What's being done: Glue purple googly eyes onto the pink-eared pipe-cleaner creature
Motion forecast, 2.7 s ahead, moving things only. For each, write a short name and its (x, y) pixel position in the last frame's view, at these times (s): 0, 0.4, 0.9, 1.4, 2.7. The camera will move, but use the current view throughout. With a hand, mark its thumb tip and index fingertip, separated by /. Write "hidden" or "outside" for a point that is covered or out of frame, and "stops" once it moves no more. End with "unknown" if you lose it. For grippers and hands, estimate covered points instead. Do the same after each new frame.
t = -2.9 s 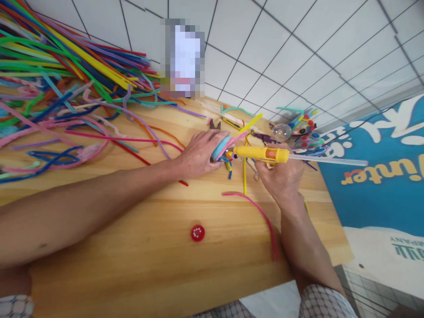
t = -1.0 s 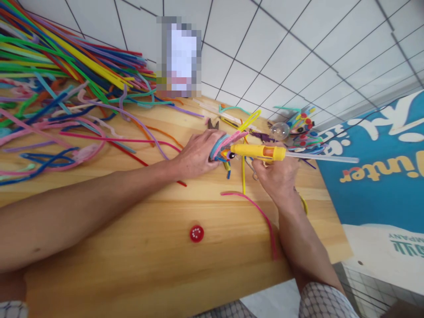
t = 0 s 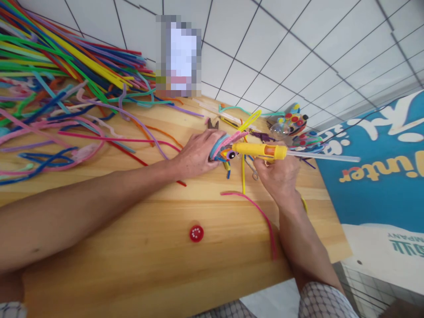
yellow hot glue gun: (262, 151) (262, 150) (262, 149) (263, 148) (324, 189)
left hand: (217, 159)/(226, 136) (217, 160)/(227, 136) (217, 161)/(226, 136) (218, 160)/(226, 136) (215, 156)/(216, 137)
right hand: (260, 156)/(258, 148) (260, 156)/(260, 148) (261, 155)/(263, 148) (260, 154)/(261, 148) (317, 190)/(317, 191)

